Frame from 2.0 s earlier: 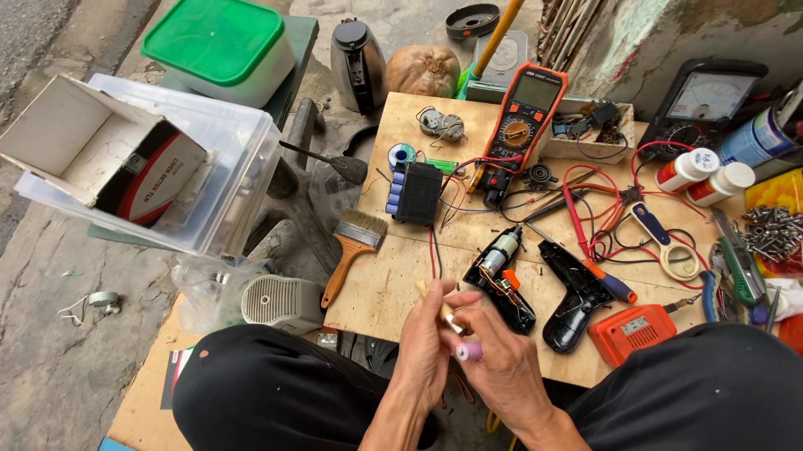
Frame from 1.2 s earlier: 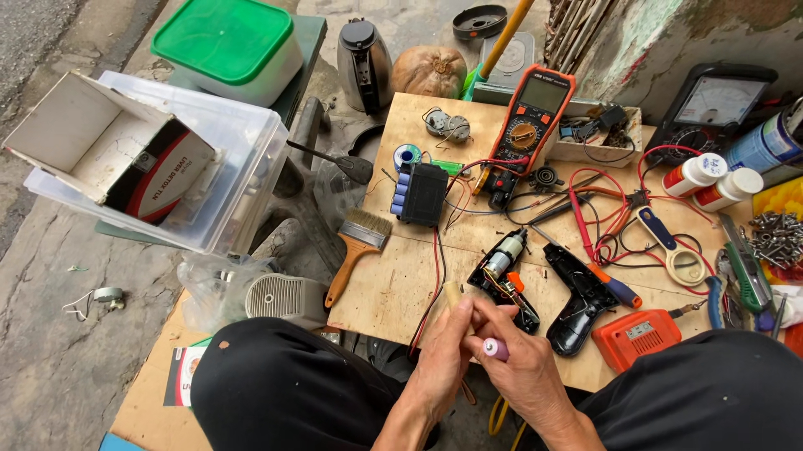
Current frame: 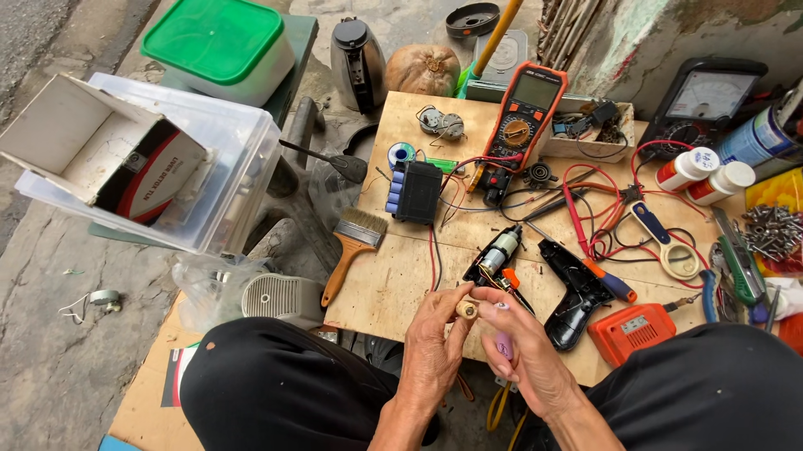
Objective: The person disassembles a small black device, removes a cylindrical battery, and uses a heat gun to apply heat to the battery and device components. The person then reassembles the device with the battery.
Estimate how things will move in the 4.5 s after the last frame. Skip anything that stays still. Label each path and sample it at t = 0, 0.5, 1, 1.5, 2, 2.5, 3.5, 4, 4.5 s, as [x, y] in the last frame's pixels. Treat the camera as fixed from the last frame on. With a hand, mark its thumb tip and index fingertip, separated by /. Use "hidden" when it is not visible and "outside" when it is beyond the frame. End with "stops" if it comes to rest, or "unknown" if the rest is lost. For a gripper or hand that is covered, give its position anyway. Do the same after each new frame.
pink cylindrical battery: [503, 341] [534, 322] [560, 306] [490, 312] [484, 309] [493, 299] [487, 313] [483, 316] [494, 315]
tan cylindrical battery: [467, 309] [406, 277] [409, 269] [417, 269] stops
left hand: [466, 315]/[470, 285] [417, 278]/[413, 285] [428, 264]/[407, 257] [490, 299]/[502, 307] [464, 294]/[481, 298] [503, 304]/[502, 288] [481, 294]/[469, 290] [473, 302]/[480, 304] [486, 299]/[488, 299]
right hand: [476, 311]/[465, 296] [492, 303]/[481, 316] [554, 310]/[548, 302] [521, 340]/[516, 305] [540, 313]/[530, 309] [542, 305]/[531, 302] [514, 289]/[511, 291] stops

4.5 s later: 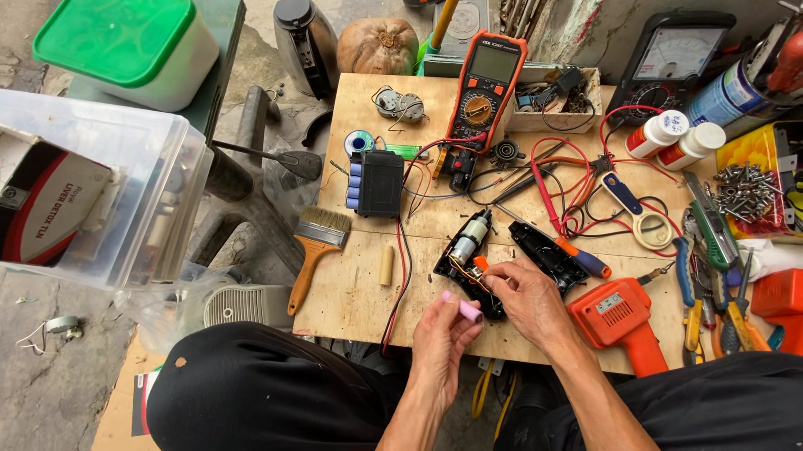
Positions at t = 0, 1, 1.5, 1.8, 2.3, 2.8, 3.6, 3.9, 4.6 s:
left hand: [457, 295]/[462, 293] [459, 297]/[445, 287] [464, 299]/[450, 282] [468, 301]/[459, 294] [474, 324]/[467, 298] [480, 316]/[482, 299] [468, 308]/[473, 279] [469, 307]/[482, 277] [465, 313]/[469, 272]
right hand: [488, 279]/[484, 283] [491, 312]/[490, 309] [488, 312]/[486, 307] [488, 310]/[488, 306] [491, 309]/[489, 306] [498, 314]/[486, 302] [488, 309]/[485, 312] [481, 312]/[482, 325] [492, 311]/[487, 319]

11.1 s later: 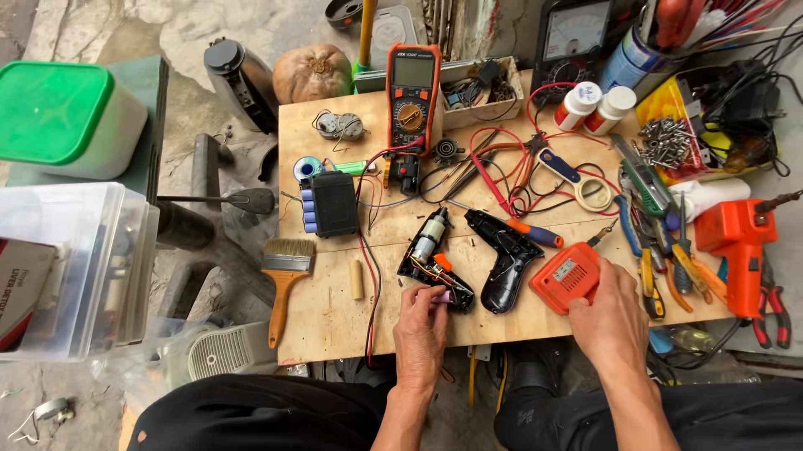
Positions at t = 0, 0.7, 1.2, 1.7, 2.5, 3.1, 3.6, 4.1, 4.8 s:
right hand: [576, 306]/[600, 263] [470, 301]/[474, 287] [463, 292]/[460, 300] [460, 292]/[461, 303] [462, 290]/[464, 300] stops

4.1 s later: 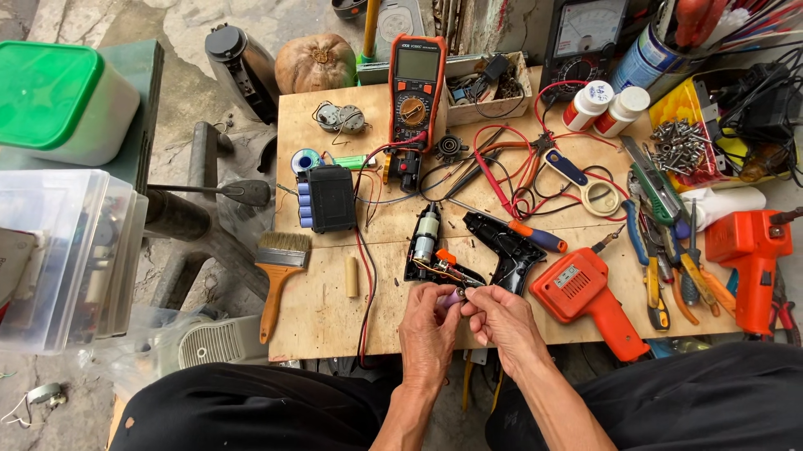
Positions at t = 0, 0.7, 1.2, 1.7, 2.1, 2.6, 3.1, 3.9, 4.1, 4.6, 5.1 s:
orange soldering heat gun: [577, 289] [577, 289] [577, 289] [577, 289] [626, 301] [569, 346] [562, 346] stops
right hand: [468, 290]/[468, 302] [470, 290]/[470, 300] [601, 298]/[617, 279] [588, 323]/[618, 289] [582, 319]/[599, 293] [526, 355]/[525, 378] [522, 356]/[519, 371] [521, 352]/[518, 373] [520, 353]/[520, 375] stops

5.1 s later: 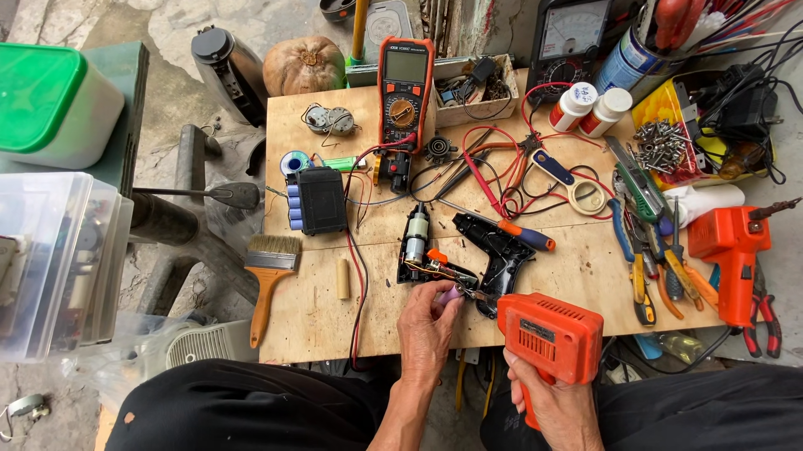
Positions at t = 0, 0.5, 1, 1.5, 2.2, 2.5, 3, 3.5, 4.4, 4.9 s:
right hand: [509, 351]/[510, 375] [508, 352]/[508, 374] [508, 351]/[511, 377] [510, 350]/[510, 373] [508, 350]/[509, 373] [508, 351]/[506, 372] [508, 351]/[510, 372] [507, 351]/[507, 371] [506, 350]/[504, 372] [518, 344]/[505, 357]

